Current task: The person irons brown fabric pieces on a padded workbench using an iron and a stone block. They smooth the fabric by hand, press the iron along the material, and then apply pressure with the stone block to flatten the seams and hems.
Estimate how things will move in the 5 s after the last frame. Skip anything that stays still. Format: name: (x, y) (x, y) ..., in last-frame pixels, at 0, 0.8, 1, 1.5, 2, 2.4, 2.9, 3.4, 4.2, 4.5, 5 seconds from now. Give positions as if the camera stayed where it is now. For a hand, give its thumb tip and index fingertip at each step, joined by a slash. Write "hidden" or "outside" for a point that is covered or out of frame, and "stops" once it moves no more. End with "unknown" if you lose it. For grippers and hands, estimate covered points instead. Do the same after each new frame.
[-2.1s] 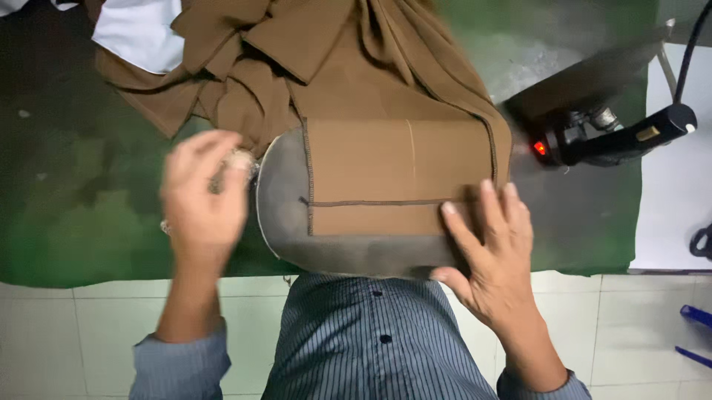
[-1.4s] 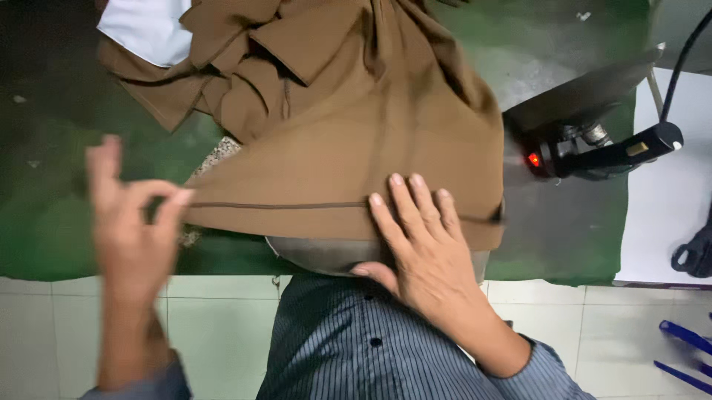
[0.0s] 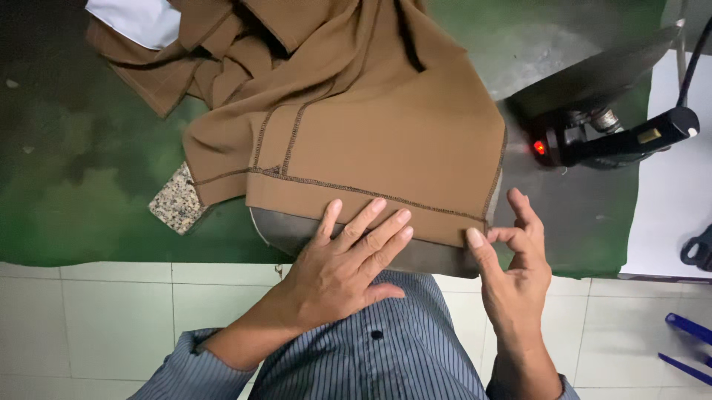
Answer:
left hand: (404, 294)/(409, 230) (273, 133)/(258, 111) (268, 108)/(262, 129) (254, 135)/(234, 102) (435, 287)/(445, 239) (434, 286)/(440, 238) (329, 255)/(303, 197) (286, 246)/(262, 200) (421, 289)/(420, 223) (430, 122)/(419, 118) (436, 103)/(427, 77)
right hand: (473, 235)/(480, 246) (469, 235)/(501, 219) (468, 233)/(509, 199) (466, 226)/(507, 191) (489, 209)/(514, 163) (510, 231)/(509, 191) (446, 279)/(447, 232) (446, 275)/(447, 232) (453, 290)/(456, 243) (445, 280)/(453, 233) (451, 261)/(455, 210)

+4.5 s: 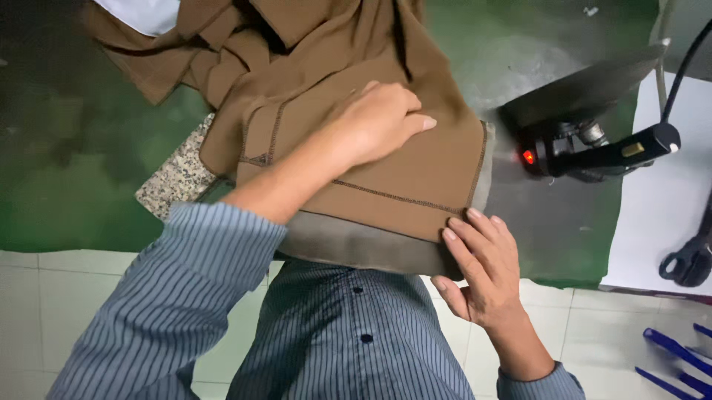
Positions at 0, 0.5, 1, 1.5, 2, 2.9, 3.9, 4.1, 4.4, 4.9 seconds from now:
steam iron with black handle: (585, 122) (585, 122) (585, 122) (585, 122) (585, 122) (585, 122) (504, 144) (484, 150) (434, 164) (444, 189)
brown fabric garment: (356, 124) (364, 115) (352, 114) (337, 110) (344, 111) (367, 114) (332, 123) (330, 123) (328, 120) (321, 115)
left hand: (426, 125)/(416, 120) (433, 106)/(425, 80) (218, 186)/(266, 201) (217, 162)/(222, 177) (399, 248)/(406, 230) (455, 259)/(446, 226) (454, 267)/(434, 227) (453, 266)/(436, 225) (458, 272)/(434, 235) (342, 210)/(317, 179)
right hand: (435, 280)/(444, 234) (441, 261)/(447, 211) (444, 269)/(446, 223) (433, 258)/(436, 217) (429, 260)/(432, 220) (455, 260)/(456, 221) unknown

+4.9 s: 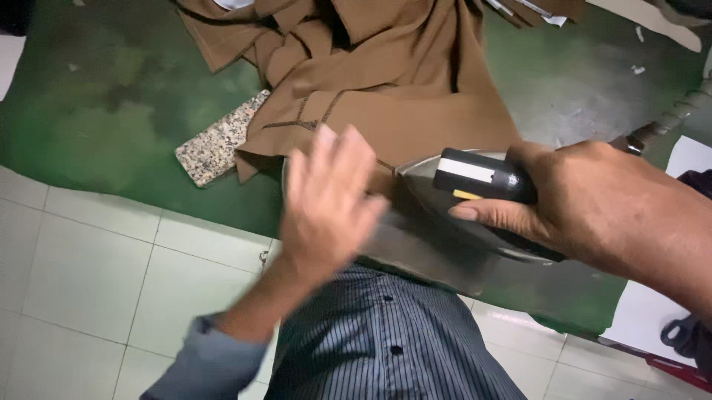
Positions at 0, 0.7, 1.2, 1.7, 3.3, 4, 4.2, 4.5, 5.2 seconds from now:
speckled stone block: (221, 141) (221, 141) (221, 141) (221, 141) (221, 141) (227, 127) (226, 128) (167, 177) (280, 143)
steam iron with black handle: (489, 200) (430, 190) (383, 179) (315, 140) (382, 176) (450, 204) (402, 187) (326, 158) (427, 201)
brown fabric garment: (389, 106) (377, 99) (374, 91) (405, 102) stops
left hand: (387, 200)/(370, 166) (297, 138)/(306, 109) (282, 146)/(325, 144) (310, 254)/(310, 243) (373, 303)/(383, 314) (265, 162)/(246, 98) (255, 159)/(220, 96) (151, 153)/(171, 143) (290, 189)/(311, 121)
right hand: (461, 215)/(529, 192) (402, 210)/(476, 184) (357, 202)/(431, 170) (235, 155)/(319, 131) (336, 210)/(397, 169) (424, 256)/(492, 213) (371, 232)/(443, 198) (270, 170)/(344, 157) (393, 238)/(460, 210)

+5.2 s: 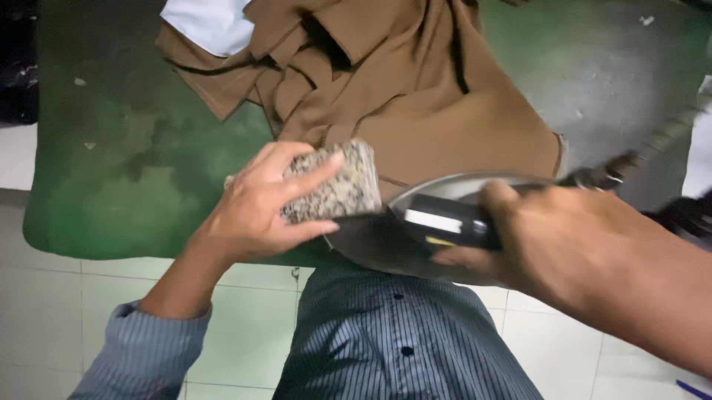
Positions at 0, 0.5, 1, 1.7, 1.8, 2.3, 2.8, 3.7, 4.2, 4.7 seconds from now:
speckled stone block: (311, 187) (357, 198) (439, 202) (535, 229) (551, 237) (585, 245) (586, 258) (205, 192) (203, 198) (203, 198)
steam iron with black handle: (473, 219) (540, 244) (572, 273) (632, 294) (644, 292) (637, 156) (621, 159) (638, 171) stops
brown fabric garment: (428, 111) (428, 111) (428, 111) (428, 111) (428, 111) (428, 111) (428, 111) (428, 111) (395, 118) outside
left hand: (329, 228)/(338, 160) (371, 244)/(413, 197) (429, 251)/(483, 206) (499, 272)/(562, 222) (517, 278)/(579, 226) (555, 274)/(625, 225) (572, 274)/(636, 270) (243, 193)/(213, 161) (270, 167)/(319, 155) (564, 35)/(631, 43)
right hand: (445, 261)/(507, 220) (523, 290)/(593, 262) (576, 308)/(643, 298) (622, 305)/(633, 289) (634, 293)/(640, 280) (651, 171)/(671, 177) (633, 168)/(648, 184) (564, 188)/(572, 189) (394, 152)/(399, 142) (538, 85)/(564, 9)

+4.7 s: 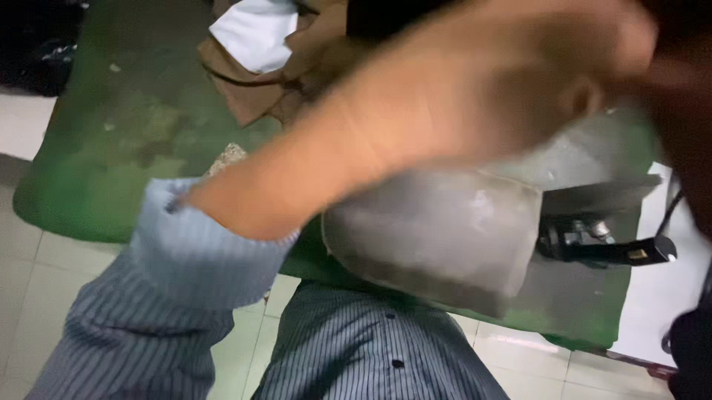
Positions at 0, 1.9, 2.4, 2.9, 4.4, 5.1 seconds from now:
steam iron with black handle: (599, 222) (599, 222) (599, 222) (599, 222) (608, 226) (400, 193)
brown fabric garment: (445, 22) (494, 100) (431, 158) (436, 164) (447, 157) (447, 157)
left hand: (562, 86)/(603, 99) (342, 47)/(382, 28) (327, 184)/(350, 174) (330, 195)/(357, 186) (377, 247)/(357, 184) (241, 197)/(223, 176)
right hand: (535, 126)/(558, 75) (686, 163)/(685, 151) (525, 258)/(534, 248) (523, 286)/(525, 275) (595, 210)/(604, 182) (351, 195)/(400, 190)

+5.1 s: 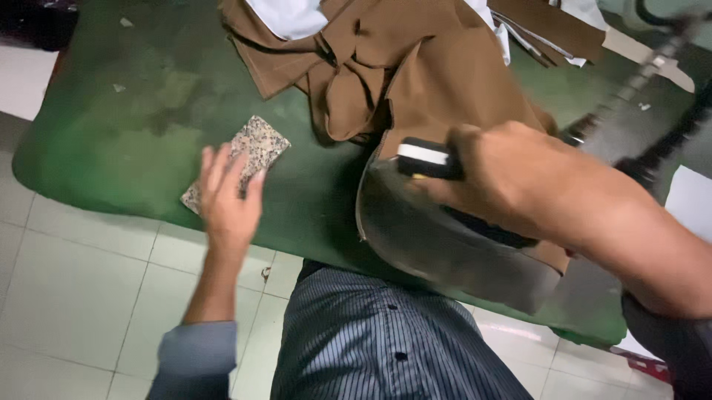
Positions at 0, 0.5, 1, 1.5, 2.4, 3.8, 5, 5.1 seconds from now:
speckled stone block: (243, 159) (253, 162) (440, 182) (521, 219) (454, 196) (276, 152) stops
steam iron with black handle: (462, 183) (443, 192) (589, 255) (640, 291) (639, 234) (699, 229) stops
brown fabric garment: (456, 100) (456, 100) (456, 100) (456, 100) (456, 100) (537, 144) (454, 151) (453, 152)
left hand: (269, 177)/(250, 152) (269, 162)/(242, 115) (424, 228)/(469, 172) (491, 265)/(550, 222) (434, 236)/(461, 185) (403, 148)/(423, 136) (388, 211)/(393, 156) (414, 231)/(419, 169)
right hand: (416, 182)/(465, 180) (376, 219)/(421, 194) (547, 273)/(598, 261) (609, 309)/(646, 300) (643, 246)/(653, 264) (685, 258)/(688, 225) (587, 165)/(576, 190) (557, 160)/(554, 175)

